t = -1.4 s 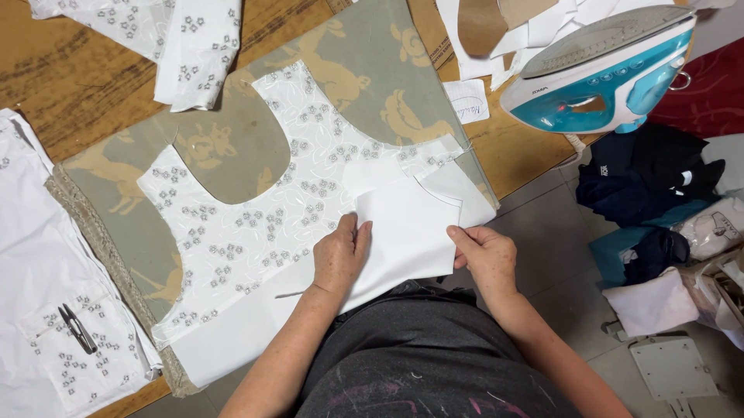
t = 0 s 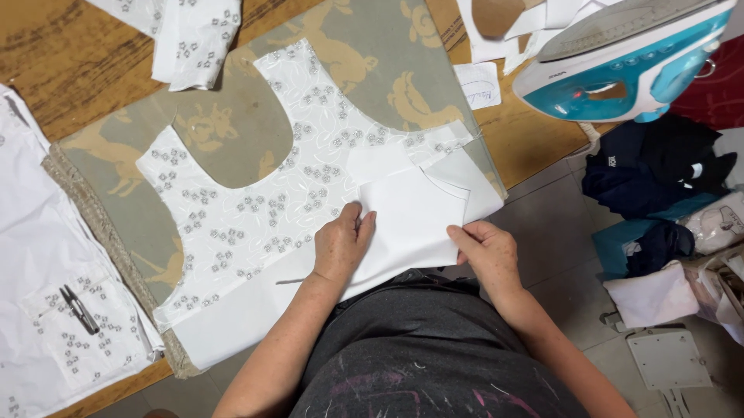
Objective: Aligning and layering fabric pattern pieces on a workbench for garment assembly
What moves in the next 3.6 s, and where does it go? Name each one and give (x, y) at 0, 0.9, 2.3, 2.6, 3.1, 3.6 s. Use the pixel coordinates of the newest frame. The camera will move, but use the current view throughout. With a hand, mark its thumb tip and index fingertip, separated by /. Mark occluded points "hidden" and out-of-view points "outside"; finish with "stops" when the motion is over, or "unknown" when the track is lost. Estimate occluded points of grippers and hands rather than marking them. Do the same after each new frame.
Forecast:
plain white folded fabric piece: (407, 230) (405, 227) (419, 245) (415, 236) (398, 241) (403, 260)
large metal scissors: hidden hidden hidden (664, 132) (504, 213) (494, 223)
left hand: (370, 218)/(361, 219) (428, 244)/(427, 210) (420, 204)/(422, 205) (417, 197)/(436, 182) (412, 203)/(426, 180) (441, 242)/(442, 233)
right hand: (452, 230)/(457, 236) (456, 225)/(456, 237) (660, 93)/(682, 71) (651, 179)/(645, 181) (472, 233)/(477, 209) (462, 256)/(472, 237)

